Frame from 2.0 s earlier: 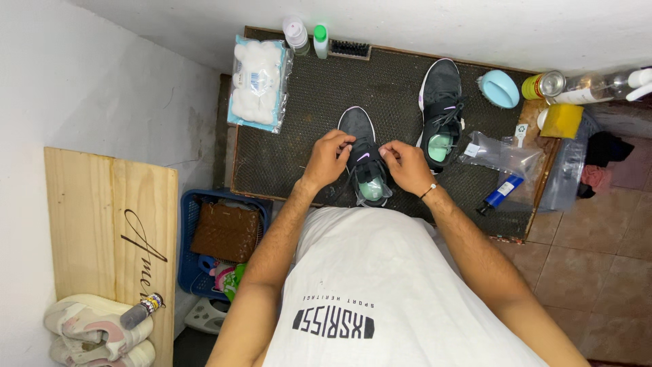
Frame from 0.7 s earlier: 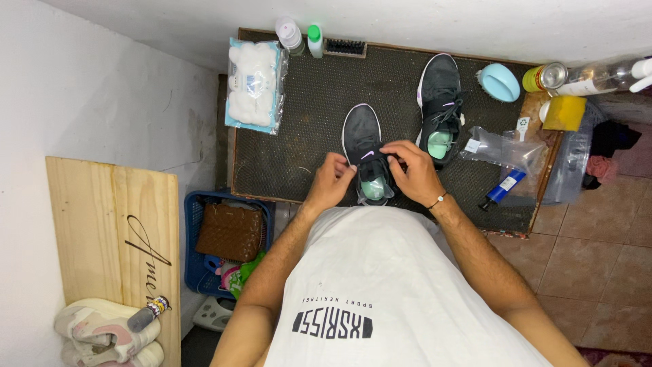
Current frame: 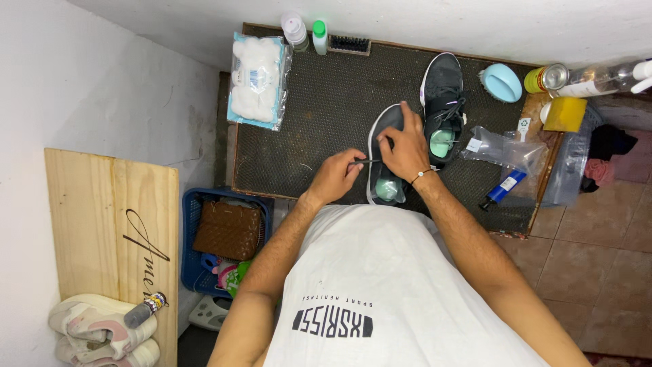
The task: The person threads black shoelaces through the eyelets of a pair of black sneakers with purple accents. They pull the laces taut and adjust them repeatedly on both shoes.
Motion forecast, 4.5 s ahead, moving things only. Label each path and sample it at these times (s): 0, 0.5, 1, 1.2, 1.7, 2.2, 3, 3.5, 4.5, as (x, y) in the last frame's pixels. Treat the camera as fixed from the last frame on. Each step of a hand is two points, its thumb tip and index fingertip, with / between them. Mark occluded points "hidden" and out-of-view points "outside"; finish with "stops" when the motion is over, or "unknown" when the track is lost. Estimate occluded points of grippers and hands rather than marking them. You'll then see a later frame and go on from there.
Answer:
black shoelace: (368, 161) (357, 146) (374, 141) (378, 146) (396, 141) (386, 141) (383, 147) (384, 154) (377, 152)
left hand: (360, 167)/(364, 159) (347, 147)/(350, 144) (347, 150)/(351, 144) (352, 155)/(354, 148) (368, 156)/(365, 147) (380, 154)/(374, 144) (378, 151)/(374, 145) (383, 151)/(381, 150) (382, 153)/(378, 145)
right hand: (381, 139)/(379, 139) (359, 136)/(354, 148) (398, 134)/(395, 139) (398, 142)/(397, 144) (418, 146)/(420, 132) (393, 162)/(394, 157) (393, 155)/(393, 148) (395, 151)/(398, 145) (398, 164)/(396, 158)

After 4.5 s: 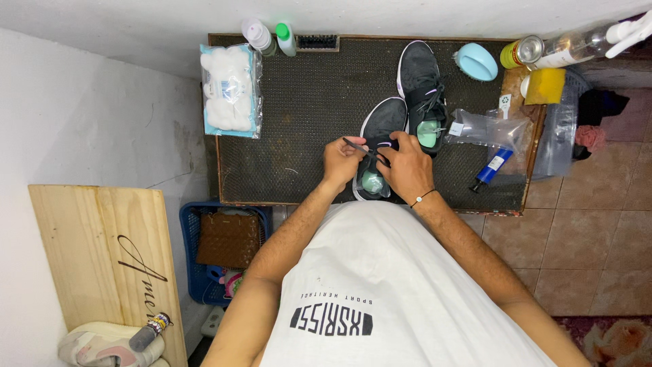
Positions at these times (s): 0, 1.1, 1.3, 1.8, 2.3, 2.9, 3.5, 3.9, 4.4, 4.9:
black sneaker with purple swoosh: (379, 149) (380, 151) (381, 151) (383, 150) (370, 149) (364, 150) (361, 152) (360, 151) stops
black shoelace: (362, 149) (387, 160) (387, 158) (378, 157) (367, 163) (356, 160) (354, 165) (358, 162) (364, 159) (372, 151)
left hand: (367, 149)/(363, 141) (371, 165)/(377, 147) (371, 159)/(377, 146) (374, 156)/(373, 152) (351, 166)/(351, 167) (343, 177)/(343, 173) (346, 182)/(343, 180) (350, 164)/(350, 164) (352, 163)/(351, 161) (346, 152)/(347, 149)
right hand: (382, 160)/(379, 154) (397, 169)/(404, 167) (397, 176)/(409, 150) (383, 164)/(384, 155) (378, 158)/(380, 157) (370, 157)/(369, 153) (372, 159)/(374, 158) (369, 158)/(370, 156) (376, 154)/(379, 152) (391, 146)/(393, 150)

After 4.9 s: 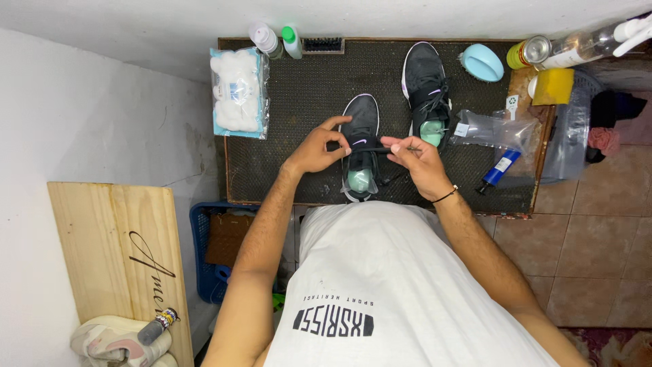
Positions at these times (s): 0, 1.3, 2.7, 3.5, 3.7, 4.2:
black shoelace: (375, 150) (418, 152) (357, 156) (358, 150) stops
left hand: (349, 151)/(350, 148) (371, 178)/(372, 133) (351, 155)/(354, 149) stops
right hand: (394, 145)/(395, 149) (466, 131)/(474, 131) (367, 153)/(365, 146) (365, 146)/(363, 145) (364, 141)/(364, 139) (361, 148)/(359, 145)

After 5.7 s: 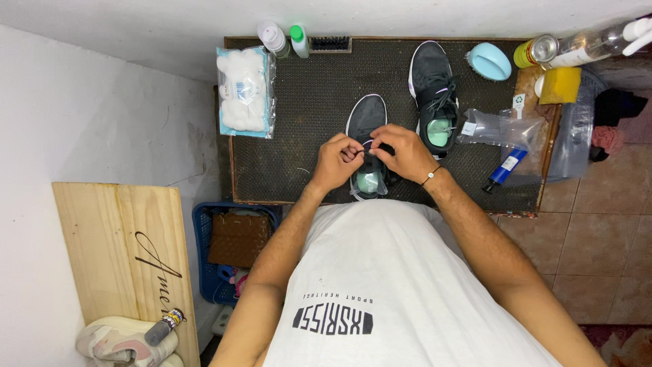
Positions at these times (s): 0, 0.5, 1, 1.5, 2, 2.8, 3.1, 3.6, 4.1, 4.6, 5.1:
black shoelace: (365, 152) (365, 154) (373, 157) (379, 156) (369, 136) (375, 145) (375, 154) (391, 163) (396, 156) (403, 154) (372, 133)
left hand: (360, 153)/(360, 147) (357, 151)/(352, 151) (367, 161)/(370, 133) (360, 157)/(368, 134) (348, 132)/(348, 134) (366, 135)/(372, 133) (366, 136)/(373, 135) (376, 148)/(381, 139) (390, 136)/(402, 132) (403, 145)/(411, 143) (348, 135)/(358, 124)
right hand: (374, 150)/(376, 149) (375, 154)/(378, 152) (378, 153)/(380, 149) (389, 154)/(388, 154) (393, 129)/(393, 120) (385, 149)/(387, 148) (384, 156)/(384, 154) (402, 166)/(403, 171) (420, 174)/(414, 173) (422, 146)/(419, 149) (397, 127)/(395, 125)

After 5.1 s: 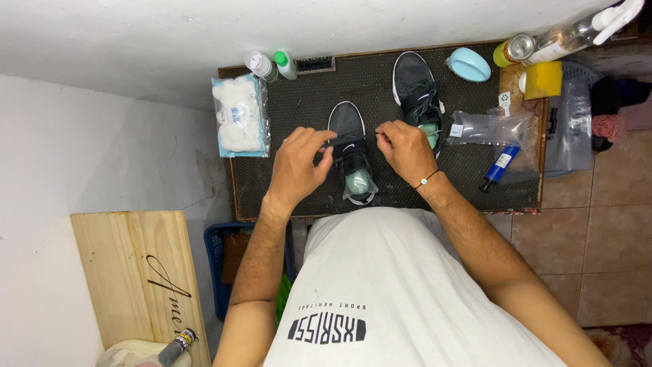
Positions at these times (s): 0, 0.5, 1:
black shoelace: (354, 144) (368, 154) (367, 151)
left hand: (329, 148)/(337, 137) (357, 155)/(361, 148) (360, 147)/(359, 146)
right hand: (380, 136)/(379, 135) (371, 151)/(375, 146) (370, 150)/(374, 145)

